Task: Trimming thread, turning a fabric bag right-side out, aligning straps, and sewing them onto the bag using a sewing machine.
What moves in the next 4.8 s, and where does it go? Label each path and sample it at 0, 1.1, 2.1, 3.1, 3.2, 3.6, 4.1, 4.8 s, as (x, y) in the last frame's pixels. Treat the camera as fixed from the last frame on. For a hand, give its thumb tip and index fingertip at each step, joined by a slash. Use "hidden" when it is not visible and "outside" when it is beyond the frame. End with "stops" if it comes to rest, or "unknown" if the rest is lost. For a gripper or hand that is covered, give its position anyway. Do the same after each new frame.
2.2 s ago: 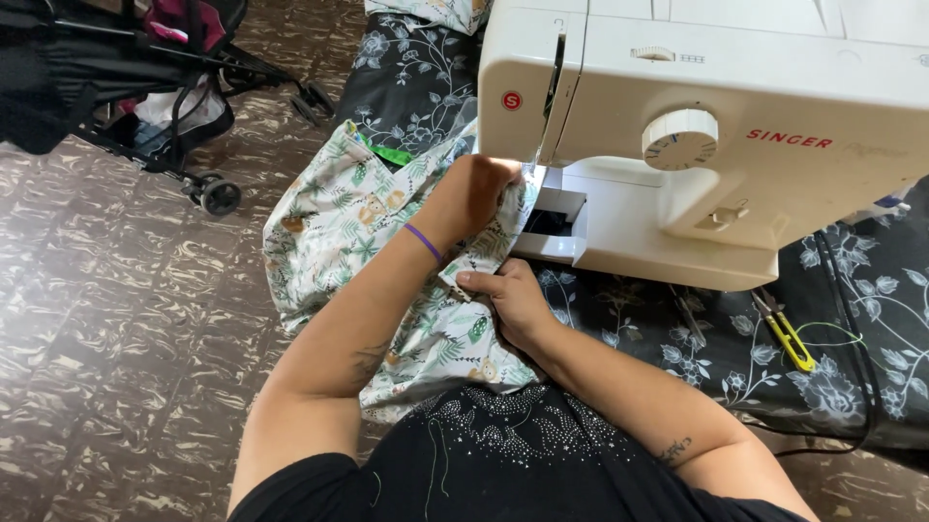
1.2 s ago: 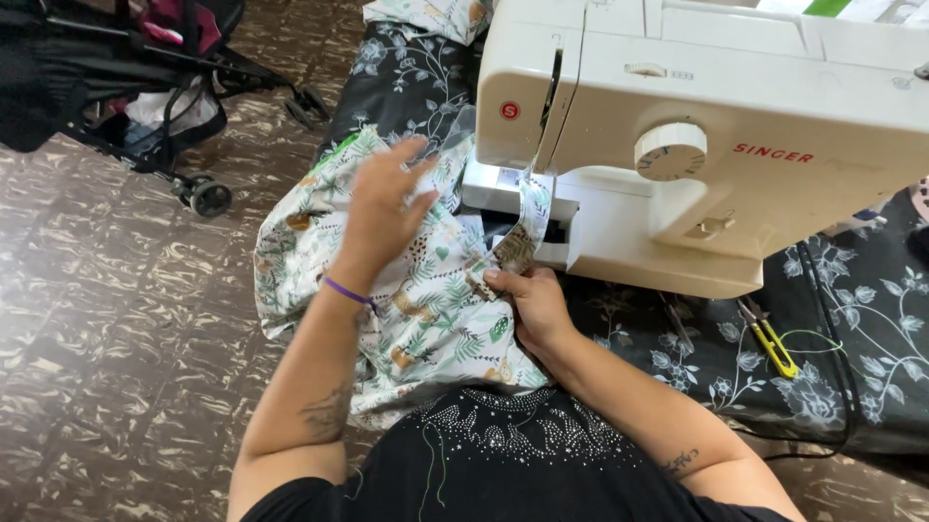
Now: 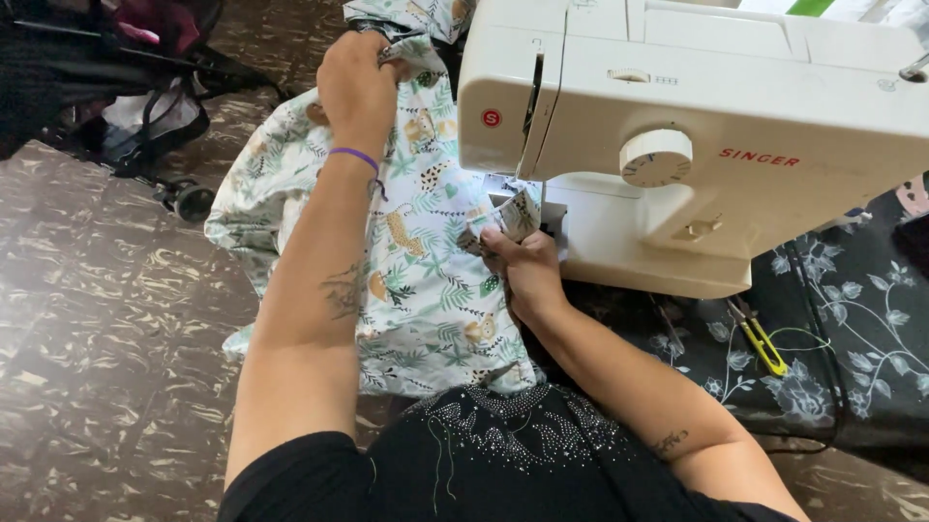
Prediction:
jungle print fabric bag: (389, 246) (368, 206) (359, 224) (353, 220) (352, 219) (354, 219) stops
printed fabric strap: (514, 215) (523, 206) (520, 210) (505, 201) (504, 201) (503, 201) (507, 193) (509, 191)
left hand: (382, 65)/(382, 49) (483, 179)/(481, 164) (488, 191)/(496, 179) (492, 201)/(495, 171) (492, 199)/(493, 171) (496, 196)/(491, 168) (492, 183)/(492, 172) (487, 178)/(498, 163)
right hand: (484, 230)/(489, 238) (492, 198)/(502, 215) (558, 202)/(537, 186) (498, 234)/(510, 213) (496, 232)/(512, 212) (495, 228)/(512, 212) (501, 226)/(507, 200) (507, 214)/(515, 194)

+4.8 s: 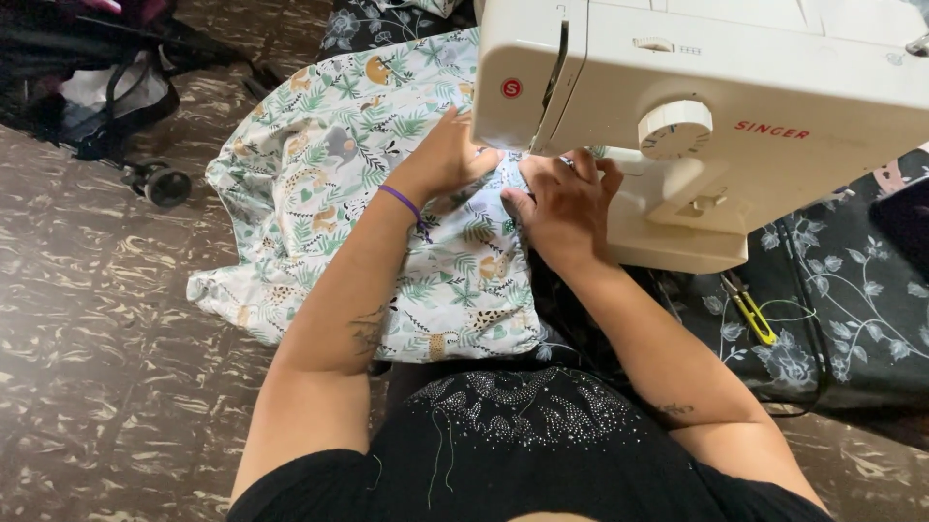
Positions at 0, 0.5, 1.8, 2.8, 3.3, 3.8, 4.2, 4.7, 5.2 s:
jungle print fabric bag: (363, 191) (364, 191) (398, 209) (392, 208) (420, 249) (387, 201) (403, 206) (389, 187) (389, 200)
printed fabric strap: (515, 167) (546, 171) stops
left hand: (494, 153)/(503, 138) (503, 150)/(510, 133) (361, 198)/(306, 168) (290, 161)/(283, 169) (445, 178)/(436, 163) (529, 201)/(504, 169) (561, 193)/(573, 202) (529, 264)/(552, 259) (501, 163)/(506, 132)
right hand: (515, 190)/(523, 169) (557, 118)/(567, 133) (526, 299)/(536, 265) (529, 319)/(537, 309) (526, 322)/(541, 315) (526, 326)/(535, 322) (534, 326)/(535, 317) (545, 324)/(540, 312) outside

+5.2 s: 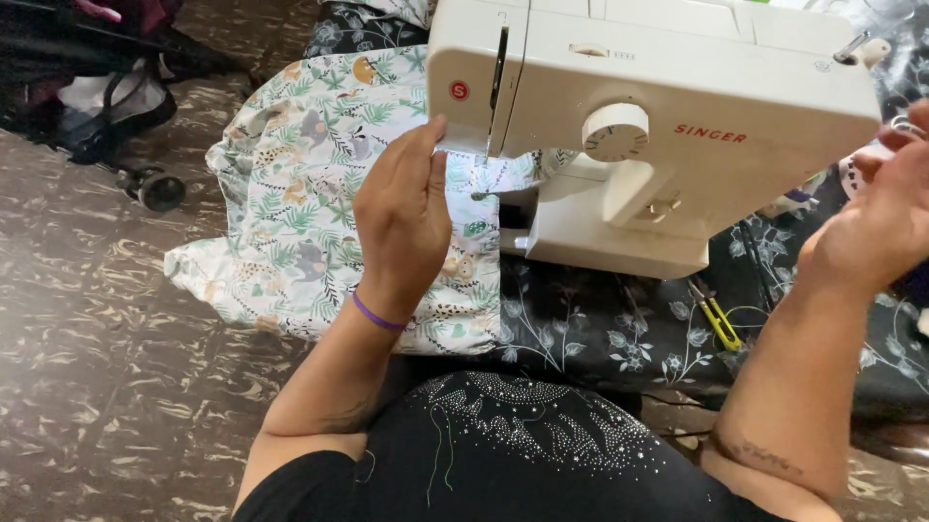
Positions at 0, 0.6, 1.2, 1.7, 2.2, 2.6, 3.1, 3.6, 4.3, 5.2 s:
left hand: (436, 155)/(440, 126) (456, 169)/(484, 148) (455, 106)/(499, 75) (434, 89)/(483, 54) (451, 296)/(496, 279) (469, 260)/(486, 236) (436, 170)/(444, 169) (444, 162)/(456, 160) (432, 147)/(446, 138) (447, 180)/(453, 181)
right hand: (916, 145)/(899, 119) (877, 70)/(839, 68) (893, 103)/(861, 94) (925, 98)/(897, 86) (896, 135)/(885, 113) (522, 223)/(544, 204) (536, 152)/(537, 174) (542, 153)/(543, 179) (540, 151)/(541, 173) (521, 153)/(528, 158)

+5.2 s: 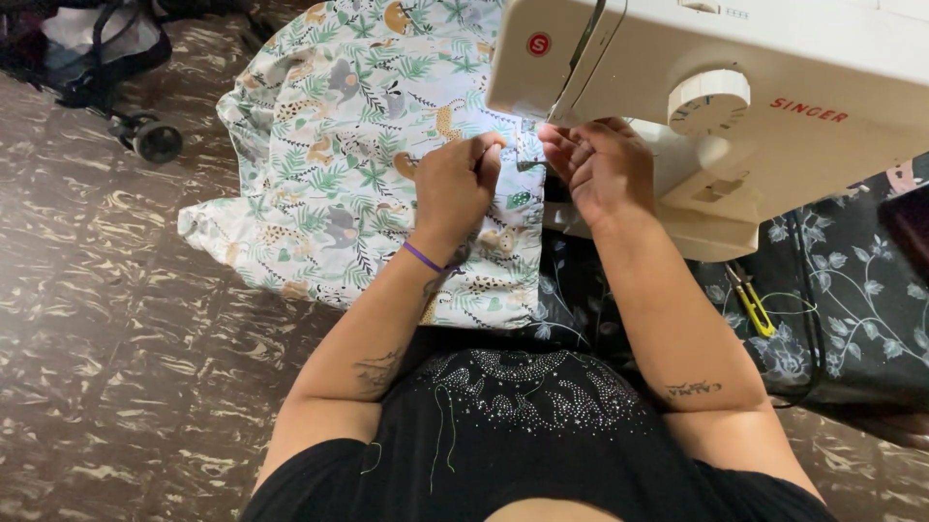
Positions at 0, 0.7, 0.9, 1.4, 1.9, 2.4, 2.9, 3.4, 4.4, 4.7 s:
left hand: (496, 146)/(500, 148) (495, 143)/(503, 140) (494, 144)/(506, 140) (511, 160)/(512, 160) (514, 174)/(512, 171) (511, 174)/(512, 165) (514, 171)/(512, 163) (509, 169)/(507, 165) (489, 152)/(490, 148) (486, 147)/(490, 145)
right hand: (580, 121)/(587, 127) (565, 117)/(566, 98) (563, 110)/(561, 100) (570, 126)/(569, 110) (565, 116)/(547, 117) (555, 137)/(549, 138) (574, 121)/(576, 127) (539, 153)/(536, 153) (587, 124)/(574, 115) (582, 105)/(566, 91)

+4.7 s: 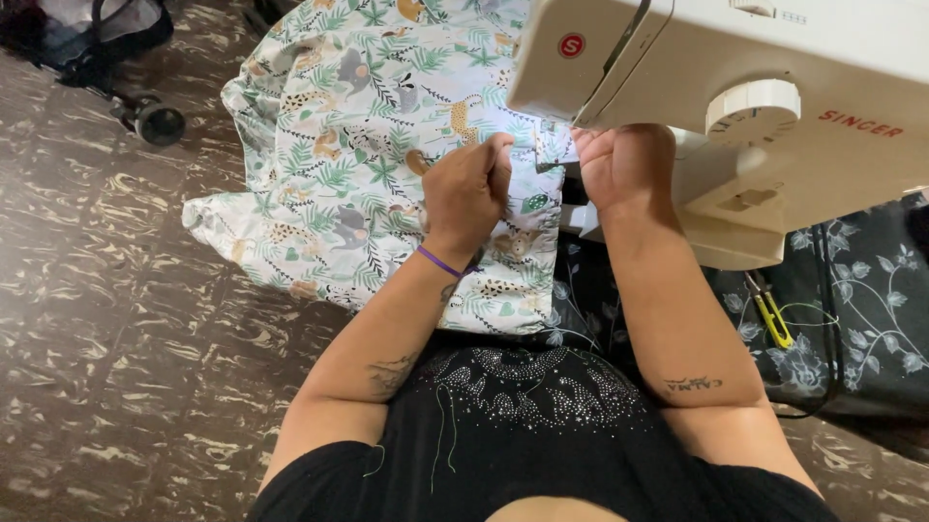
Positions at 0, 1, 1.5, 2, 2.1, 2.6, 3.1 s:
left hand: (505, 148)/(509, 145) (522, 163)/(526, 158) (496, 126)/(513, 119) (546, 172)/(547, 167) (550, 171)/(547, 173) (550, 178)/(541, 183) (521, 170)/(525, 163)
right hand: (609, 105)/(594, 90) (618, 118)/(617, 93) (636, 81)/(640, 44) (621, 105)/(623, 77) (621, 117)/(624, 97) (570, 148)/(577, 155) (609, 157)/(615, 154)

